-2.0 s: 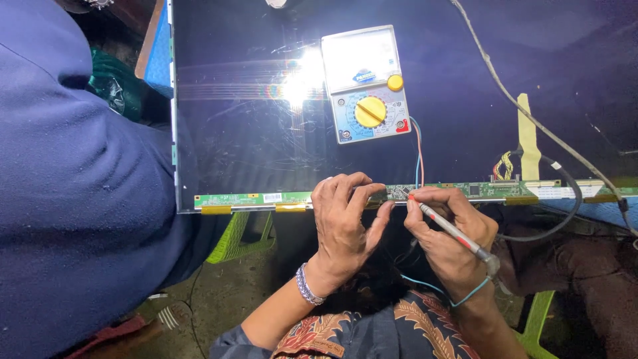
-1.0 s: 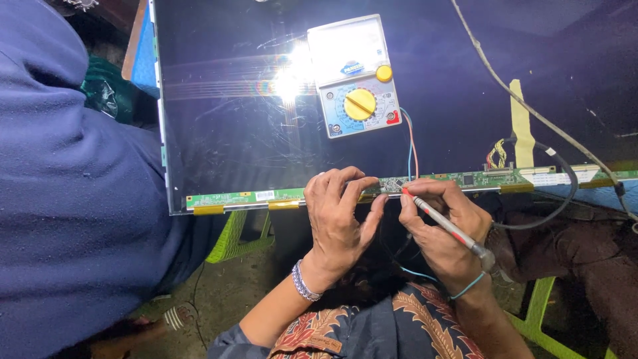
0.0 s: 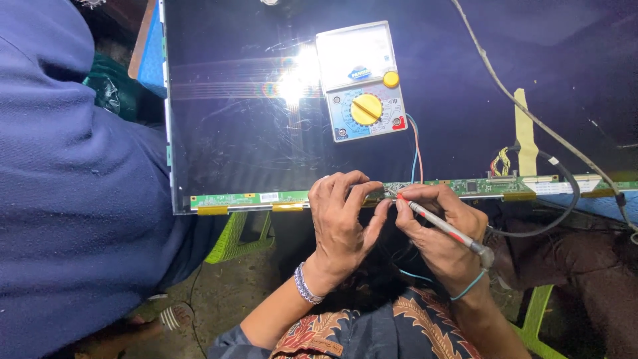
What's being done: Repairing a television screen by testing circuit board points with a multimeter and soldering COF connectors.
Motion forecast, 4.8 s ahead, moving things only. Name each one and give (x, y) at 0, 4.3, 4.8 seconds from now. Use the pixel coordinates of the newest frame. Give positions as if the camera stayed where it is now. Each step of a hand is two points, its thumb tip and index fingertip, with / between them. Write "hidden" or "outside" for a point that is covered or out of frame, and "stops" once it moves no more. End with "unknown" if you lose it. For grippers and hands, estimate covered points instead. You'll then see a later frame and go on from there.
red-tipped multimeter test probe: (445, 226) hidden (496, 308)
left hand: (388, 200)/(379, 185) (389, 203)/(384, 186) (327, 262)/(325, 246)

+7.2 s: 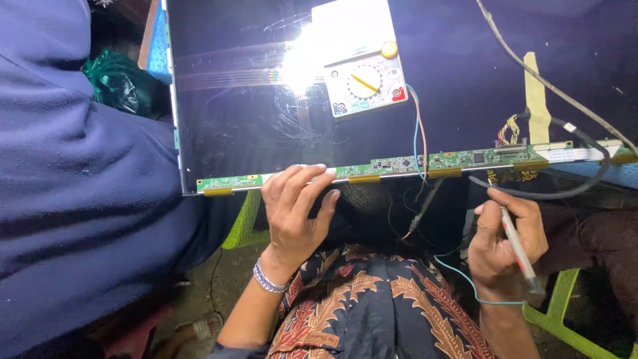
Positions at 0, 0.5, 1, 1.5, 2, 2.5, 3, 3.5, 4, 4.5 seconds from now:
red-tipped multimeter test probe: (515, 241) (524, 276) (453, 207) (446, 202) (444, 200) (445, 200) (446, 200) (442, 200) stops
left hand: (334, 189)/(332, 175) (337, 180)/(337, 165) stops
right hand: (497, 199)/(492, 193) (506, 236)/(505, 229) (410, 176)/(413, 169) (402, 171)/(404, 167) (402, 172)/(403, 168) (403, 170)/(404, 167) (401, 171)/(404, 169) (397, 172)/(399, 169) stops

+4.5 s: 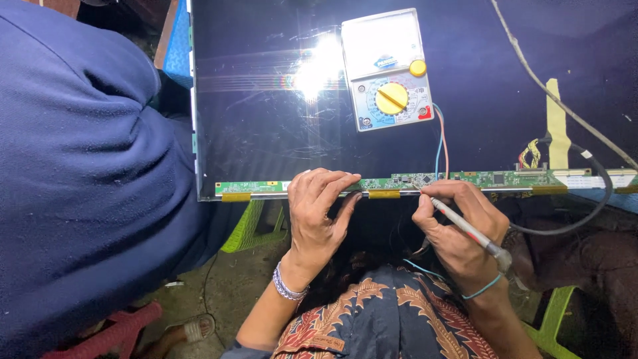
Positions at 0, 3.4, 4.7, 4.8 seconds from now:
red-tipped multimeter test probe: (464, 224) (454, 280) (522, 234) (521, 234)
left hand: (359, 193)/(357, 178) (328, 267)/(338, 244) stops
right hand: (424, 191)/(422, 191) (454, 260)/(451, 273) (500, 217)/(527, 200) (500, 215)/(526, 200)

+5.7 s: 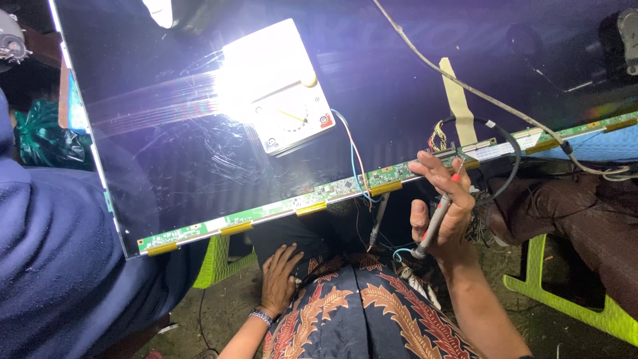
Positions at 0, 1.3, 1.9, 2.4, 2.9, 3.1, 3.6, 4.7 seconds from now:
red-tipped multimeter test probe: (438, 216) (462, 194) (461, 194) (460, 186) (462, 189) (461, 189) (459, 188) (342, 226)
left hand: (293, 276)/(302, 254) (292, 275)/(301, 254) (289, 276)/(299, 255) (288, 277)/(296, 258) (269, 260)/(264, 252) (266, 232)/(251, 217) (269, 218)/(258, 204) (267, 220)/(252, 203)
right hand: (420, 200)/(431, 183) (414, 174)/(421, 169) (415, 172)/(416, 168) (421, 170)/(424, 167) (419, 173)/(422, 171) (418, 173)/(422, 170) (417, 172)/(422, 169) (298, 216)/(299, 209)

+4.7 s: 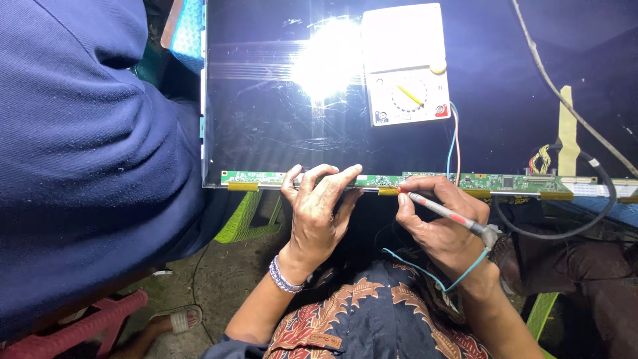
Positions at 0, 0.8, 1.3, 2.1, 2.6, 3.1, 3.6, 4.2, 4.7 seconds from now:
red-tipped multimeter test probe: (446, 212) (446, 210) (440, 115) (508, 217) (474, 209) (470, 197) (467, 201) (461, 202) (461, 201)
right hand: (399, 192)/(402, 185) (399, 192)/(404, 185) (414, 100)/(415, 87) (467, 187)/(453, 166) (426, 193)/(432, 178) (416, 188)/(418, 180) (413, 189)/(418, 180) (407, 191)/(415, 181) (407, 189)/(413, 183)

